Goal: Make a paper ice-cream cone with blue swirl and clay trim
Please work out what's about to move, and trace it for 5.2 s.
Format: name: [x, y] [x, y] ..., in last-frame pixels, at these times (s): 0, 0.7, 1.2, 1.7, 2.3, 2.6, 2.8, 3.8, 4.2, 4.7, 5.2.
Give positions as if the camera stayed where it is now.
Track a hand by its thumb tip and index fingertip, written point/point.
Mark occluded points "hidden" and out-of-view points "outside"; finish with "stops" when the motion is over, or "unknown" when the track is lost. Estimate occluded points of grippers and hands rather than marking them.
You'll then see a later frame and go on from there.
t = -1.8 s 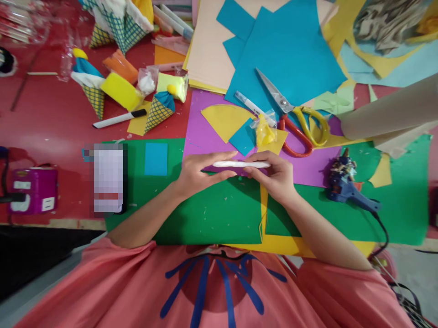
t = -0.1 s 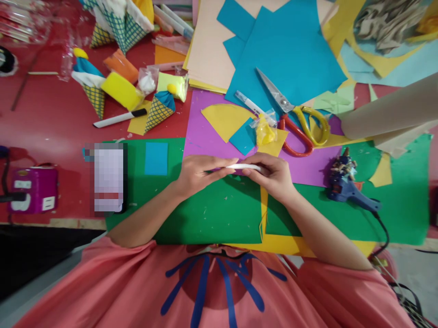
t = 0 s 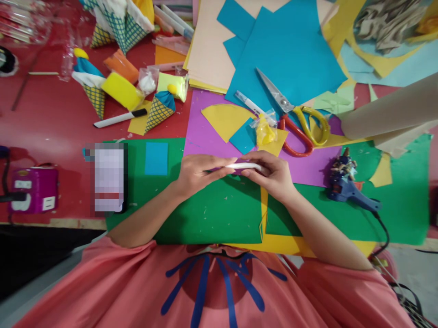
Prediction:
white clay strip: [243, 165] [239, 168] [241, 167] [238, 162] [236, 165] [234, 165] stops
left hand: [234, 171]/[239, 159] [237, 179]/[242, 153] [238, 177]/[239, 145] [237, 170]/[236, 155] [238, 173]/[238, 158] [236, 168]/[235, 163] [234, 166]/[233, 160] [238, 169]/[237, 163] [237, 169]/[238, 163] [237, 170]/[236, 163] [237, 168]/[234, 163]

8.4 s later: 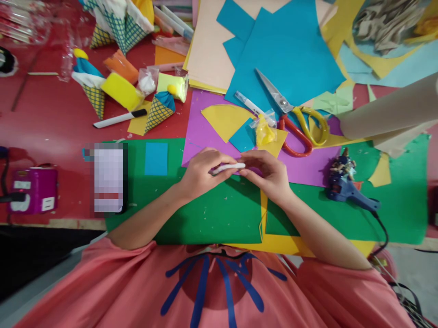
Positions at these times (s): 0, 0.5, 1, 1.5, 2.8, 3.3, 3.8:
white clay strip: [228, 166] [230, 166] [231, 166] [230, 162] [223, 172] [223, 167] [220, 158]
left hand: [237, 170]/[235, 164] [236, 169]/[235, 163] [237, 170]/[235, 163] [236, 166]/[232, 161] [238, 164]/[238, 165] [234, 149]/[236, 160] [216, 137]/[223, 156]
right hand: [240, 172]/[239, 157] [239, 172]/[237, 161] [239, 171]/[237, 162] [240, 169]/[241, 157] [241, 172]/[238, 160] [250, 163]/[249, 152] [224, 186]/[232, 173]

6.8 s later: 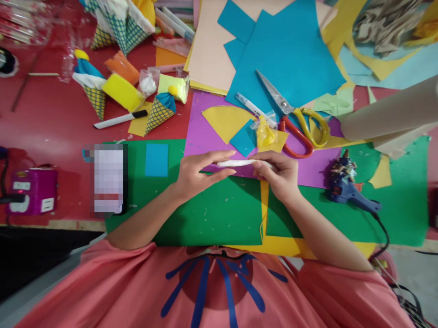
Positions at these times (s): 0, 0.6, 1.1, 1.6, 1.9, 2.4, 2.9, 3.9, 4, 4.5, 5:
white clay strip: [244, 162] [243, 165] [242, 165] [238, 169] [241, 168] [240, 166] [246, 165] [243, 161] [243, 160] [243, 167] [240, 165]
left hand: [235, 173]/[235, 153] [235, 171]/[239, 160] [235, 169]/[238, 164] [238, 175]/[241, 165] [237, 172]/[238, 167] [235, 169]/[238, 163] [235, 169]/[236, 161] [230, 167]/[231, 161] [231, 169]/[233, 157] [234, 171]/[238, 162] [237, 171]/[237, 164]
right hand: [252, 162]/[249, 161] [245, 169]/[243, 163] [243, 172]/[240, 161] [241, 174]/[237, 167] [241, 174]/[238, 165] [242, 172]/[242, 159] [245, 167]/[244, 163] [251, 162]/[249, 163] [251, 162]/[248, 163] [243, 173]/[240, 164] [241, 174]/[243, 155]

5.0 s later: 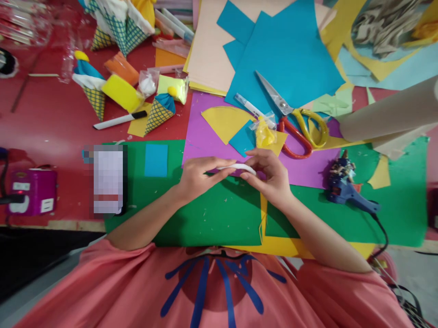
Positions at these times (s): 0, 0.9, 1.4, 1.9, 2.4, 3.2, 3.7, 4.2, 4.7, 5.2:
right hand: [239, 175]/[242, 156] [241, 172]/[239, 168] [240, 169]/[239, 164] [240, 171]/[240, 167] [242, 169]/[241, 165] [240, 173]/[240, 167] [241, 175]/[239, 166] [242, 174]/[239, 169] stops

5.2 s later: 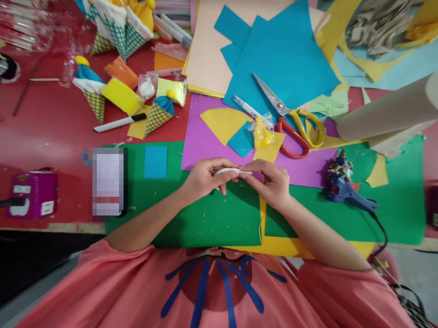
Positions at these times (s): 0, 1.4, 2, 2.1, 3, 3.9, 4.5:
left hand: [239, 172]/[239, 171] [236, 166]/[241, 168] [236, 174]/[233, 168] [237, 175]/[235, 167] [237, 174]/[236, 170] [236, 173]/[236, 165] [237, 174]/[235, 162]
right hand: [242, 175]/[238, 171] [253, 167]/[243, 165] [236, 180]/[235, 161] [237, 177]/[236, 166] [237, 175]/[236, 168] [237, 172]/[237, 168] [240, 170]/[242, 167]

